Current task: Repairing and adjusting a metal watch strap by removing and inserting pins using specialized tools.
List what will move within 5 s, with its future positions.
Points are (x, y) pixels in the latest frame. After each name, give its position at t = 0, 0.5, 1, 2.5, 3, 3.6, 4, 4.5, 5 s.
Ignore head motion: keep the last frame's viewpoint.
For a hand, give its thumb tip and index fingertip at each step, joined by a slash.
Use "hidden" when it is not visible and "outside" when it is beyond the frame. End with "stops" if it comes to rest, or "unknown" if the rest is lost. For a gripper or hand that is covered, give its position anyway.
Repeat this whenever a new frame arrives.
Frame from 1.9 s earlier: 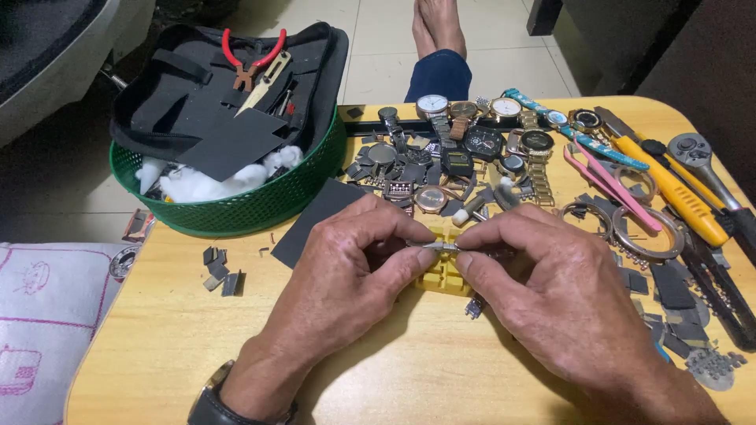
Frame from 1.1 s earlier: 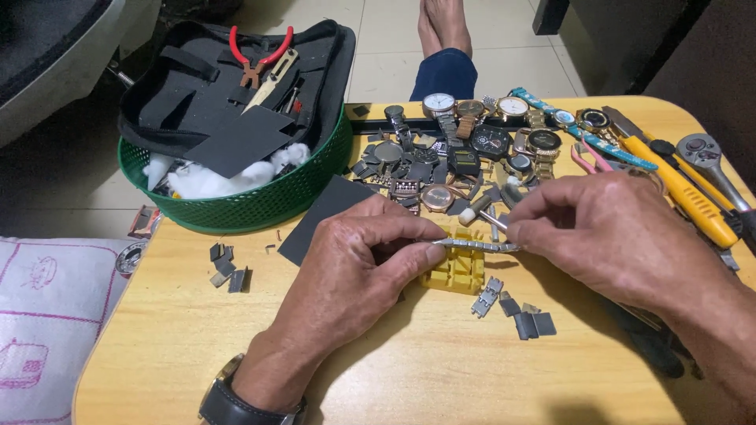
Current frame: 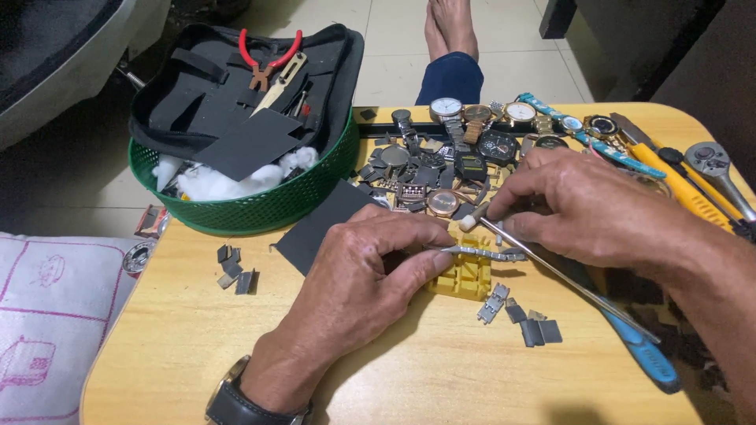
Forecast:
silver metal watch strap: (482, 253) (480, 252) (481, 252) (465, 248) (463, 248) (461, 248) stops
metal pin punch: (499, 234) (503, 213) (532, 175) (490, 207) stops
right hand: (517, 226)/(503, 221) (525, 213)/(525, 212) (549, 172)/(523, 136) (492, 225)/(486, 184) (489, 229)/(485, 186) stops

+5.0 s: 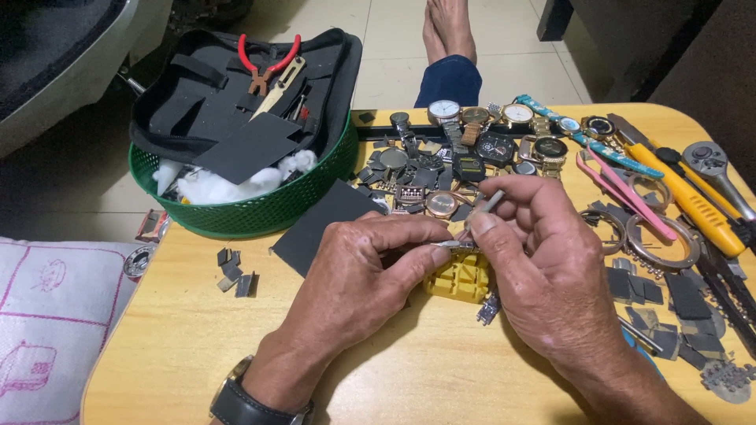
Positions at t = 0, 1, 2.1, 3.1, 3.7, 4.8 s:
metal pin punch: (488, 208) (469, 210) (492, 209) (486, 214) stops
left hand: (441, 259)/(452, 240) (443, 256)/(451, 242) (445, 260)/(449, 259) (444, 262)/(453, 258) stops
right hand: (483, 226)/(484, 187) (472, 227)/(458, 195) (488, 232)/(487, 189) (483, 236)/(481, 196) stops

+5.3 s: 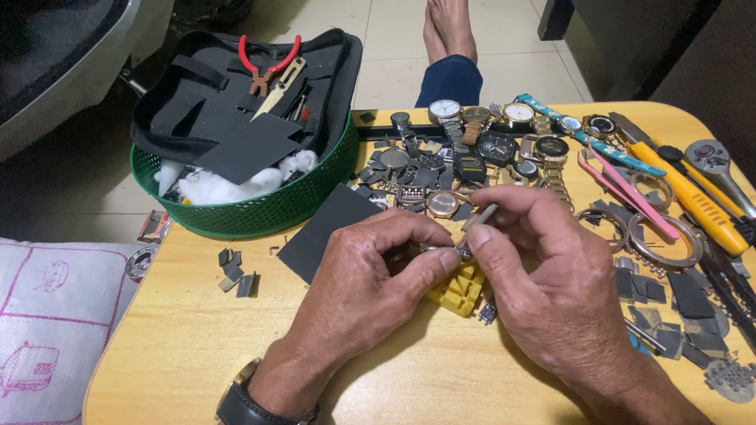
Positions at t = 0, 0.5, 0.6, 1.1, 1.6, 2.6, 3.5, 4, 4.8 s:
silver metal watch strap: (461, 253) hidden hidden hidden (489, 266) (488, 268) (484, 266) (486, 267) (486, 260)
metal pin punch: (483, 218) (471, 221) (469, 221) (460, 228) (460, 234) stops
small watchmaker's hammer: (644, 335) (644, 335) (644, 335) (644, 335) (644, 335) (523, 207) (556, 182) (544, 205) (548, 184)
right hand: (479, 241)/(476, 200) (470, 239)/(461, 203) (470, 240)/(458, 204) (465, 249)/(453, 191) (600, 180)/(586, 198) (567, 232)/(533, 244) (605, 197)/(563, 229) (588, 216)/(552, 256) (580, 205)/(546, 232)

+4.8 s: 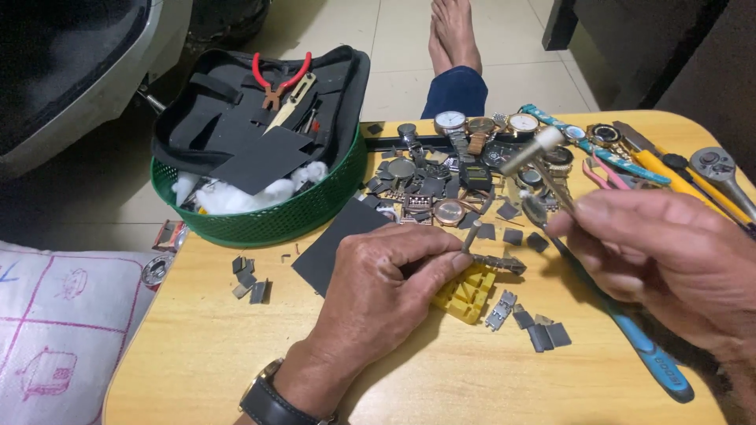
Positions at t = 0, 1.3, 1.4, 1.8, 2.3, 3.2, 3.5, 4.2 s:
silver metal watch strap: (495, 263) (473, 253) (472, 253) (458, 235) (431, 207) (442, 215) stops
yellow strap holder block: (468, 293) (468, 293) (468, 293) (474, 277) (449, 248) (463, 252) stops
metal pin punch: (469, 238) (480, 231) (481, 230) (519, 222) (493, 245) (462, 199) (467, 199) (469, 207)
small watchmaker's hammer: (555, 189) (509, 173) (513, 173) (538, 163) (495, 196) (490, 153) (499, 150) (495, 157)
left hand: (461, 264)/(467, 255) (470, 267)/(470, 255) (465, 268)/(471, 252) (438, 252)/(447, 217) (420, 231)/(422, 194) (438, 232)/(440, 220) (441, 238)/(438, 227) (443, 238)/(434, 235)
right hand: (590, 209)/(556, 237) (503, 204)/(489, 239) (508, 199)/(491, 238) (529, 181)/(526, 211) (496, 212)/(487, 234) (481, 180)/(474, 196) (489, 179)/(482, 192) (485, 183)/(485, 191)

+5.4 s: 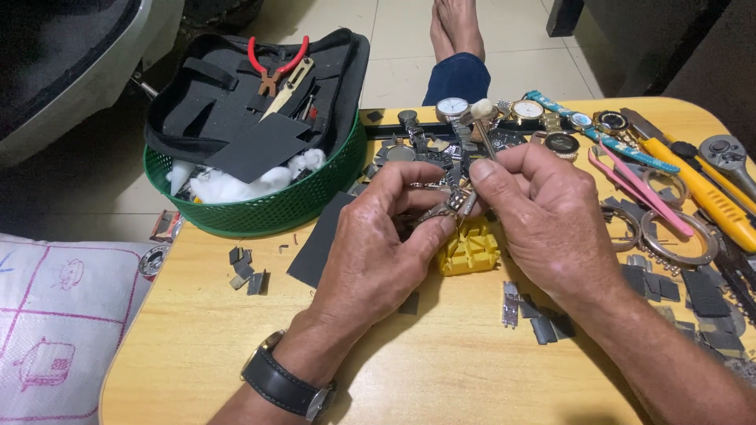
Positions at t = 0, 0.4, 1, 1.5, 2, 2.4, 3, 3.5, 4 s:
silver metal watch strap: (451, 203) (452, 200) (454, 196) (452, 196) (448, 205) (449, 207) (451, 208) (434, 195) (428, 183)
small watchmaker's hammer: (489, 146) (499, 161) (507, 158) (513, 157) (511, 157) (520, 155) (521, 158) (478, 177) (474, 175)
left hand: (443, 228)/(442, 177) (441, 226)/(441, 179) (438, 227)/(436, 173) (436, 229)/(434, 170) (432, 225)/(427, 163) (437, 227)/(427, 164) (438, 227)/(431, 169) (436, 214)/(437, 189) (410, 178)/(415, 176)
right hand: (484, 174)/(478, 181) (486, 181)/(480, 175) (483, 180)/(482, 174) (481, 183)/(486, 172) (488, 181)/(486, 174) (488, 179)/(489, 175) (482, 190)/(490, 180) (467, 208)/(454, 187) (459, 200)/(452, 199)

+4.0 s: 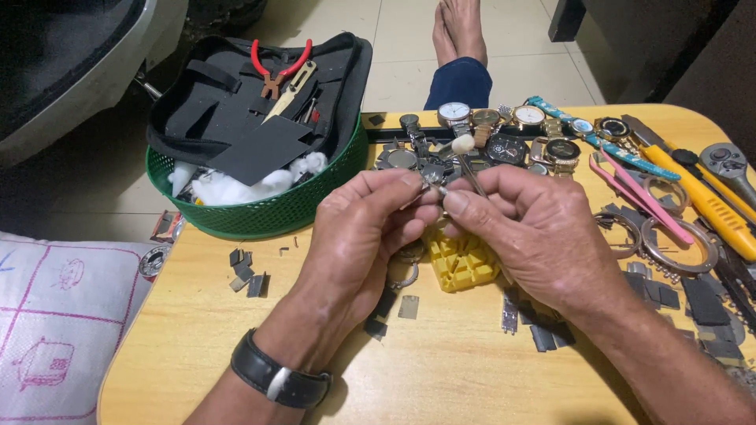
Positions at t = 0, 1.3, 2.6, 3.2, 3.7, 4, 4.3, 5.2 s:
silver metal watch strap: (428, 187) (427, 187) (436, 185) (439, 188) (449, 193) (457, 178) (461, 175) (456, 182)
small watchmaker's hammer: (474, 179) (496, 172) (502, 173) (497, 167) (500, 162) (501, 162) (504, 162) (505, 171)
left hand: (410, 182)/(415, 180) (409, 186)/(426, 167) (423, 190)/(437, 169) (412, 191)/(444, 175) (429, 196)/(454, 177) (433, 198)/(458, 166) stops
right hand: (459, 204)/(452, 203) (470, 197)/(475, 205) (463, 193)/(473, 193) (470, 188)/(470, 189) (474, 185)/(472, 189) (477, 182)/(477, 189) (479, 184)/(479, 179) (476, 191)/(479, 193)

